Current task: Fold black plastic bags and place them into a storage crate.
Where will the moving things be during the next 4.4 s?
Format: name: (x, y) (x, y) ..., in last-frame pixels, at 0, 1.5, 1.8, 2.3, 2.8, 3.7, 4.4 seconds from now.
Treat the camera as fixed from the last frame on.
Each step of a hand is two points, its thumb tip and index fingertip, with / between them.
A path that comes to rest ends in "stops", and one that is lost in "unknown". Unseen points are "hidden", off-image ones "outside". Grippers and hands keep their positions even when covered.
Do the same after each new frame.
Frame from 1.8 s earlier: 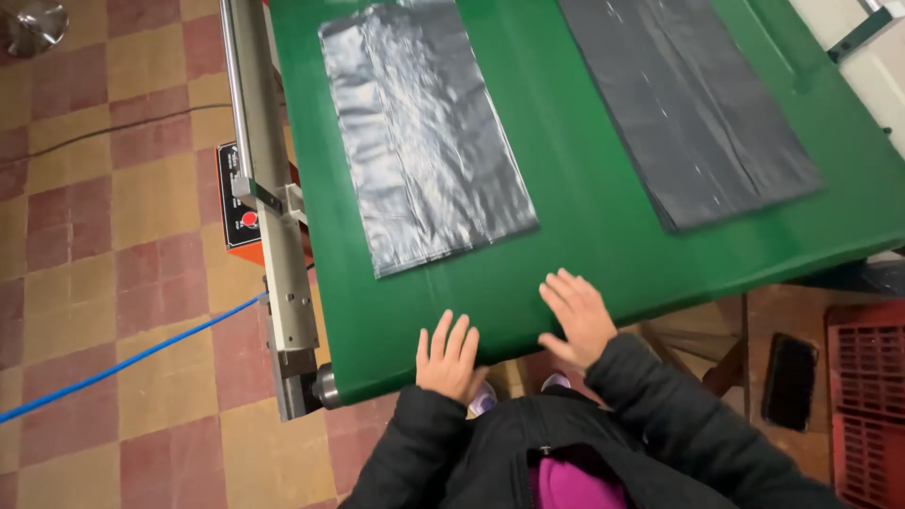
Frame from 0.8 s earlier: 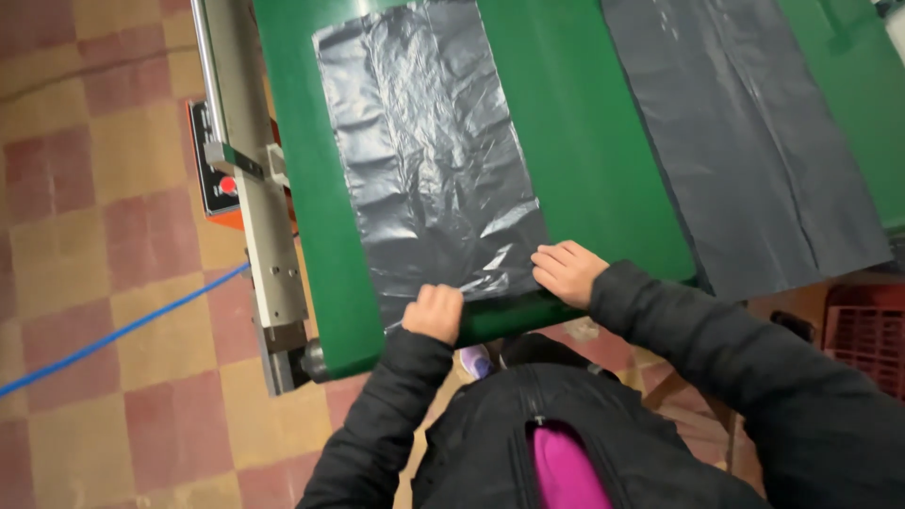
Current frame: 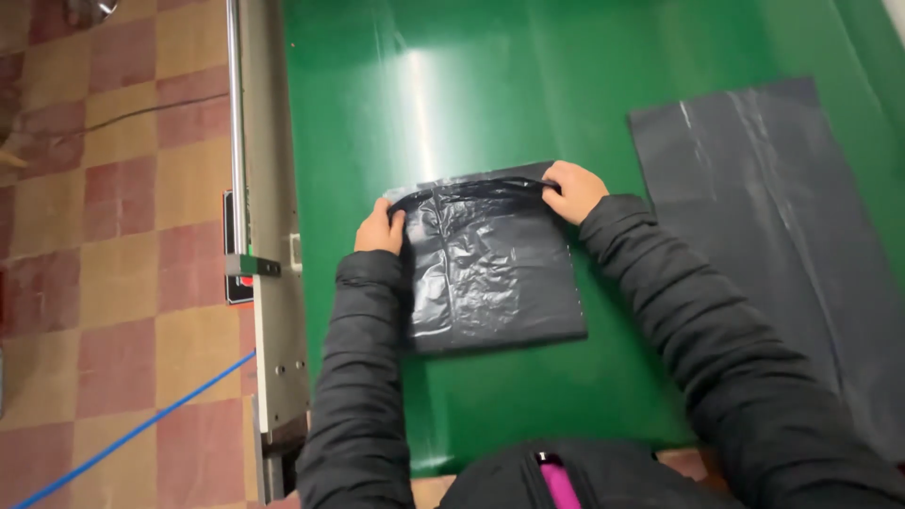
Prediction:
black plastic bag: (488, 262) (490, 253) (507, 257) (515, 273) (467, 287) stops
black plastic bag: (778, 247) (778, 247) (778, 247) (778, 247) (790, 236) (709, 152) (702, 172)
left hand: (404, 214)/(393, 209) (495, 298)/(461, 249) (464, 327)/(462, 321) (519, 286)/(496, 288) (777, 408)/(818, 389) (644, 98)/(629, 94) (578, 151)/(628, 150)
right hand: (544, 195)/(543, 187) (539, 249)/(550, 205) (506, 349)/(490, 311) (579, 308)/(576, 311) outside (764, 59)/(772, 37) (807, 144)/(798, 134)

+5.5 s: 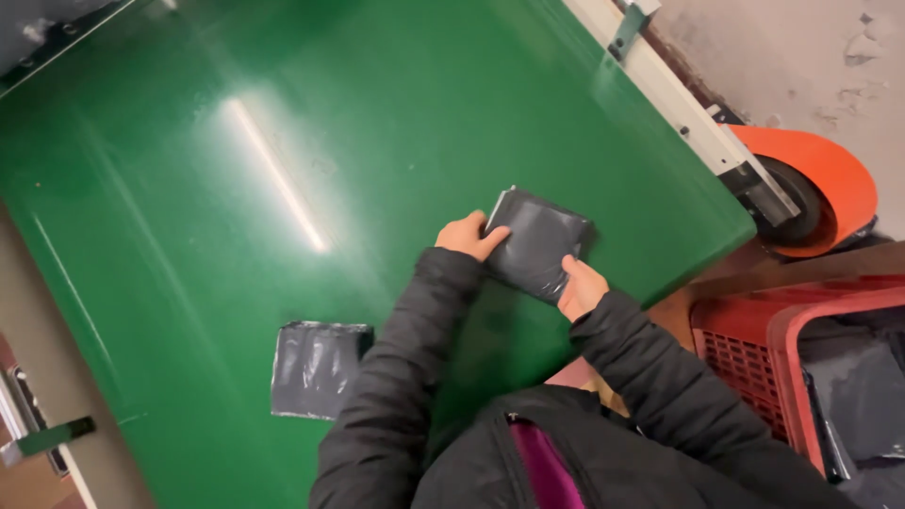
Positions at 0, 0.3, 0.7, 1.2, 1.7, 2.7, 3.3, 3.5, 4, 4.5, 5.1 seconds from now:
black plastic bag: (317, 369) (317, 369) (385, 329) (408, 326) (419, 346) hidden hidden hidden hidden hidden hidden
black plastic bag: (537, 243) (577, 242) (387, 314) (398, 341) (426, 374) hidden hidden hidden hidden hidden hidden
black plastic bag: hidden hidden hidden hidden hidden (4, 307) (4, 307) (179, 473) (199, 437) (213, 439) (300, 425)
left hand: (506, 229)/(483, 231) (534, 239)/(518, 235) (303, 371)/(280, 364) (338, 366)/(307, 362) (395, 415)/(379, 400) (455, 487)/(445, 466) outside outside outside outside (158, 433)/(150, 425)
right hand: (564, 256)/(543, 250) (591, 262)/(575, 249) (391, 363)/(390, 331) (379, 384)/(388, 338) (449, 395)/(439, 369) (583, 444)/(600, 421) (382, 507)/(341, 481) (393, 507)/(348, 477) (405, 485)/(380, 459) (400, 483)/(405, 479) (283, 371)/(284, 351)

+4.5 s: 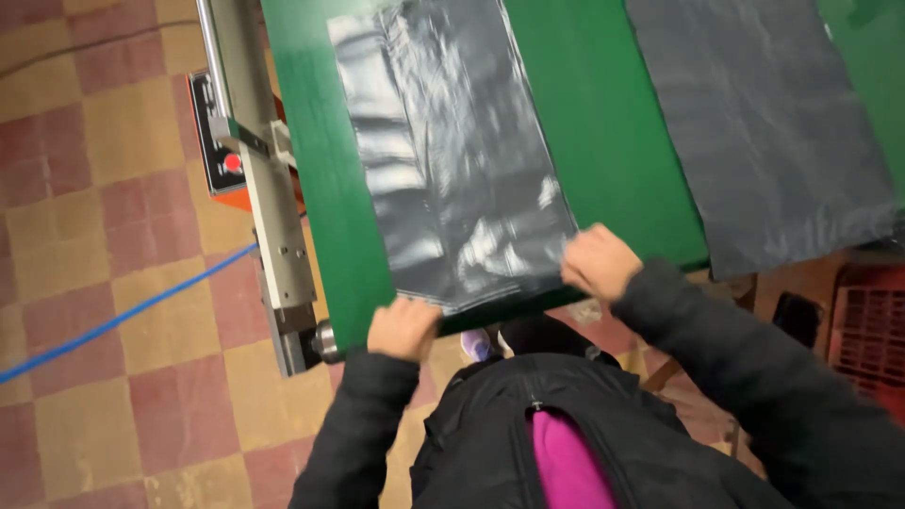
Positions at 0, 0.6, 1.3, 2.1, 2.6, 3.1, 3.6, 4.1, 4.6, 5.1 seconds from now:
black plastic bag: (452, 156) (469, 227) (456, 224) (482, 235) (479, 236) (436, 233) stops
black plastic bag: (764, 120) (764, 120) (764, 120) (764, 120) (764, 120) (761, 176) (720, 103) (697, 63) (709, 49) (737, 43)
left hand: (432, 323)/(436, 313) (380, 173)/(374, 167) (395, 187)/(421, 177) (468, 303)/(462, 299) (468, 219)/(445, 223) (728, 324)/(751, 311) (663, 120)/(658, 121) (612, 18)/(596, 11) (584, 62)/(630, 67) (653, 131)/(659, 95)
right hand: (564, 277)/(573, 271) (503, 142)/(507, 127) (497, 154)/(488, 139) (474, 305)/(460, 290) (539, 249)/(523, 252) (739, 337)/(737, 310) (840, 161)/(837, 160) outside (792, 30)/(792, 16) (747, 105)/(739, 88)

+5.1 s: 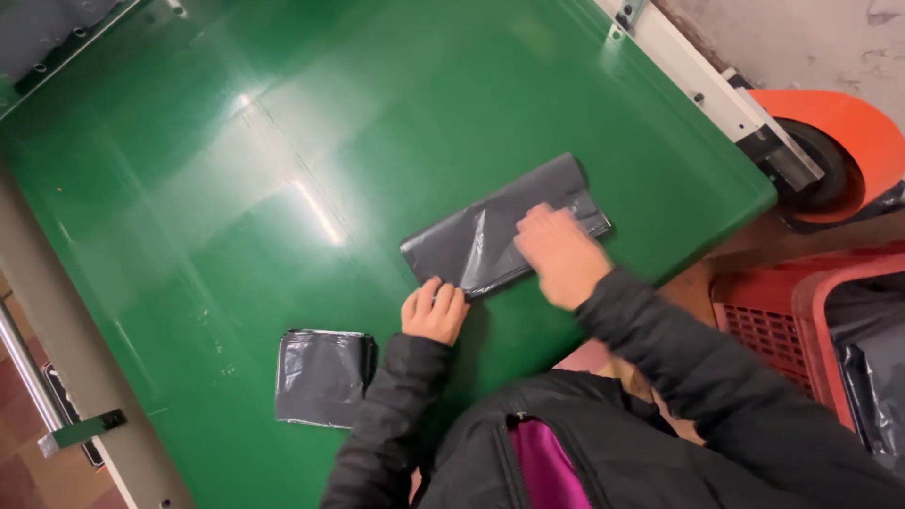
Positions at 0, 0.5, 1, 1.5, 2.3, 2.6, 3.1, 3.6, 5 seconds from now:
black plastic bag: (324, 378) (324, 378) (324, 378) (371, 350) (759, 431) outside outside hidden hidden
black plastic bag: (498, 230) (538, 231) (505, 299) (338, 397) (844, 508) outside outside hidden hidden
black plastic bag: hidden hidden hidden hidden hidden hidden hidden (135, 331) outside
left hand: (465, 305)/(453, 278) (488, 203)/(498, 232) (458, 348)/(444, 338) (308, 386)/(274, 387) outside outside outside outside outside
right hand: (539, 265)/(527, 247) (570, 254)/(557, 241) (526, 300)/(528, 273) (356, 396)/(361, 357) outside outside outside outside/(525, 498) outside

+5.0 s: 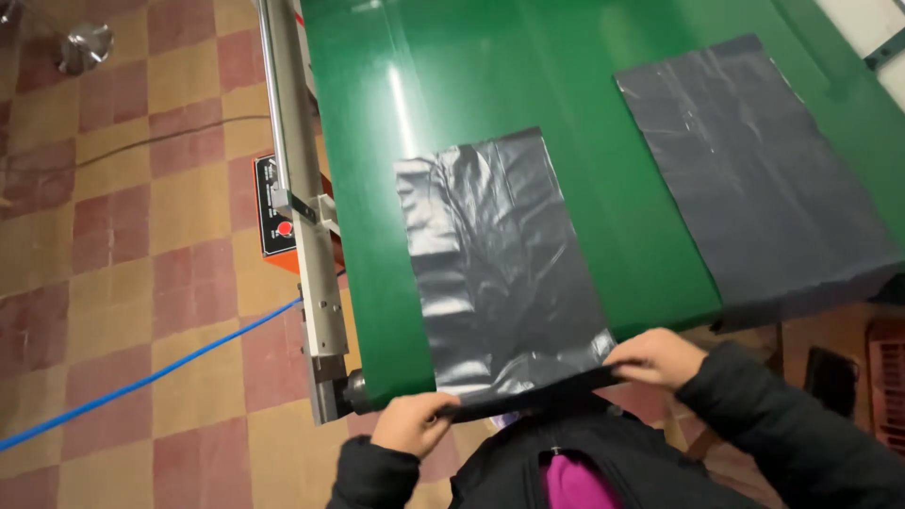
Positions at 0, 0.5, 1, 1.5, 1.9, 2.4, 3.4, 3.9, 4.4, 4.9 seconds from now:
black plastic bag: (498, 269) (488, 270) (486, 282) (492, 276) (506, 278) (532, 287) (484, 279) stops
black plastic bag: (756, 177) (756, 177) (756, 177) (756, 177) (756, 177) (756, 177) (807, 135) (732, 105) (735, 92) (776, 106)
left hand: (443, 418)/(452, 404) (400, 226)/(395, 223) (427, 249)/(404, 236) (380, 266)/(417, 256) (458, 332)/(457, 314) (495, 278)/(490, 277) (738, 237)/(742, 229) (630, 97)/(616, 99) (632, 122)/(654, 130) (680, 204)/(667, 166)
right hand: (620, 372)/(605, 362) (522, 188)/(523, 182) (497, 212)/(500, 195) (559, 270)/(553, 263) (568, 301)/(556, 281) (571, 298)/(561, 297) (896, 250)/(886, 228) (756, 70)/(774, 44) (757, 74)/(761, 62) (811, 170)/(800, 159)

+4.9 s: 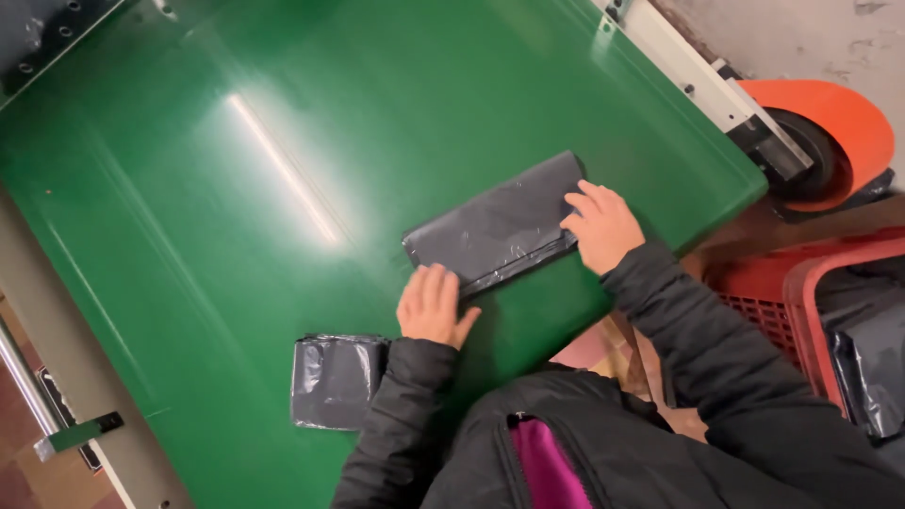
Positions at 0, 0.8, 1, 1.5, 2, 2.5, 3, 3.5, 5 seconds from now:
black plastic bag: (337, 382) (337, 382) (337, 382) (384, 361) (372, 322) (359, 328) (656, 413) outside hidden
black plastic bag: (498, 229) (559, 260) (571, 280) (336, 408) (317, 388) (333, 384) outside outside hidden
left hand: (471, 302)/(441, 269) (516, 239)/(499, 245) (533, 260)/(518, 252) (286, 414)/(264, 412) (286, 373)/(266, 369) (309, 361)/(285, 357) outside outside outside
right hand: (581, 231)/(567, 223) (578, 277)/(566, 266) (590, 288)/(582, 279) (385, 384)/(381, 354) (350, 367)/(350, 333) (345, 394)/(359, 343) outside outside outside

